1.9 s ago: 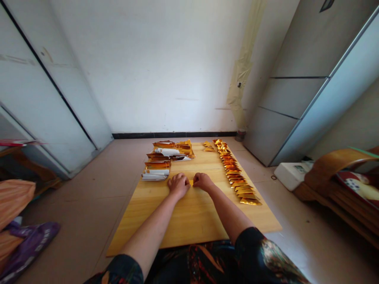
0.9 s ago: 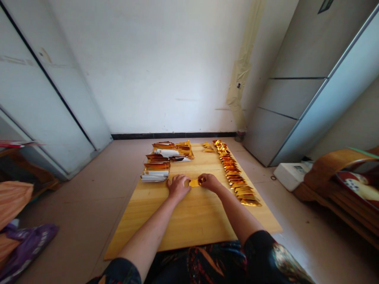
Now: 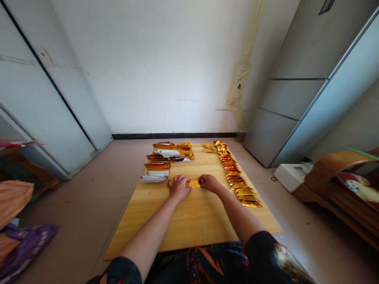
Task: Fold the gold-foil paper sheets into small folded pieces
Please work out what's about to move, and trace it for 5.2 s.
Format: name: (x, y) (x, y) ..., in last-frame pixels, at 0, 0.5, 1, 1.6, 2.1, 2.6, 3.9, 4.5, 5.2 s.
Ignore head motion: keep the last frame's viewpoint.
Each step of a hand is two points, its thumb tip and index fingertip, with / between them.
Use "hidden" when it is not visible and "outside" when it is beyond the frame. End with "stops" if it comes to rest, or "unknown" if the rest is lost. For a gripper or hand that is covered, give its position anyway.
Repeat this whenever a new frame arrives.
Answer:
left hand: (190, 187)/(190, 182) (190, 187)/(191, 181) (190, 186)/(190, 183) (189, 184)/(190, 183) (189, 183)/(190, 183) (189, 182)/(191, 184) (192, 189)/(193, 192) (191, 187)/(191, 190) (191, 186)/(191, 187)
right hand: (204, 186)/(199, 183) (203, 186)/(199, 182) (204, 186)/(199, 183) (203, 185)/(198, 180) (204, 186)/(199, 180) (201, 182)/(199, 178) (209, 186)/(209, 188) (210, 185)/(210, 186) (210, 184)/(210, 185)

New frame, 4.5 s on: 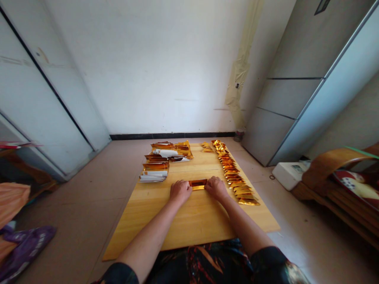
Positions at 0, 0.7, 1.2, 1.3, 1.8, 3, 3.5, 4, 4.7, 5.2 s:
left hand: (189, 187)/(189, 190) (189, 186)/(189, 187) (193, 187)/(194, 189) (194, 188)/(195, 191) (192, 193)/(196, 192) (191, 194)/(196, 192) (189, 195)/(196, 192) (188, 195)/(195, 192) (188, 195)/(195, 193) (190, 187)/(188, 187)
right hand: (208, 184)/(208, 186) (207, 183)/(208, 184) (203, 185)/(202, 185) (202, 185)/(200, 186) (199, 186)/(202, 184) (203, 189)/(199, 187) (197, 190)/(199, 186) (205, 190)/(204, 187) (205, 185)/(201, 183) (199, 189)/(195, 188)

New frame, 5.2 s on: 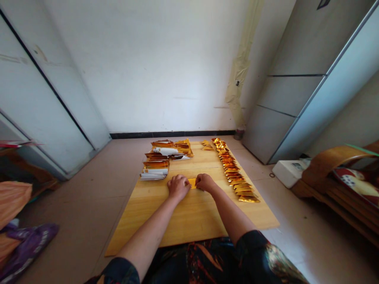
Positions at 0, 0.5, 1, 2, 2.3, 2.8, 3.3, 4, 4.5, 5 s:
left hand: (190, 185)/(188, 185) (186, 184)/(187, 185) (189, 186)/(187, 185) (185, 187)/(188, 186) (185, 187)/(188, 188) (189, 188)/(188, 189) (186, 188)/(189, 184) (187, 190)/(191, 191) (193, 191)/(196, 193) (192, 195)/(197, 191)
right hand: (199, 187)/(195, 185) (199, 186)/(195, 185) (198, 187)/(195, 186) (204, 182)/(201, 178) (204, 180)/(201, 177) (203, 184)/(201, 184) (203, 186)/(201, 185) (201, 200)/(201, 191) (204, 188)/(202, 187) (201, 185)/(198, 178)

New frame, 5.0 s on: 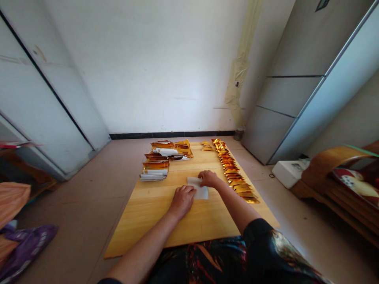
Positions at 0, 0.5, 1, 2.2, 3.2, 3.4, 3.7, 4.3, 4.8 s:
right hand: (201, 186)/(199, 178) (200, 184)/(198, 183) (198, 188)/(197, 188) (209, 182)/(203, 178) (196, 187)/(198, 183) (199, 187)/(200, 185) (205, 187)/(205, 186) (207, 190)/(204, 190) (203, 199)/(202, 195)

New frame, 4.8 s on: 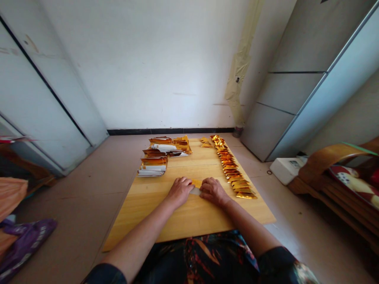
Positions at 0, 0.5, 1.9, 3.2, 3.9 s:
right hand: (201, 195)/(200, 191) (199, 190)/(200, 191) (200, 186)/(199, 187) (203, 186)/(200, 187) (205, 187)/(200, 187)

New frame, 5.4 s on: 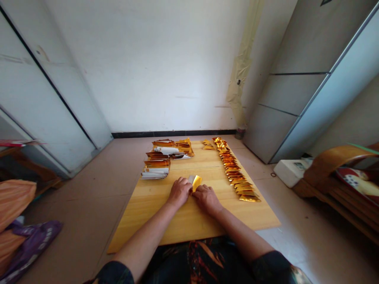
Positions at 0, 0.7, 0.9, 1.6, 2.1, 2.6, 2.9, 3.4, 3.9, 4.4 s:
left hand: (190, 188)/(192, 191) (188, 196)/(190, 196) (190, 194)/(191, 196) (190, 193)/(190, 195) (189, 193)/(190, 195) (187, 195)/(190, 198) stops
right hand: (194, 196)/(192, 197) (195, 195)/(194, 194) (195, 194)/(194, 194) (195, 192)/(194, 193) (194, 190)/(195, 191) (193, 186)/(194, 187) (193, 186)/(194, 187) (193, 186)/(194, 188) stops

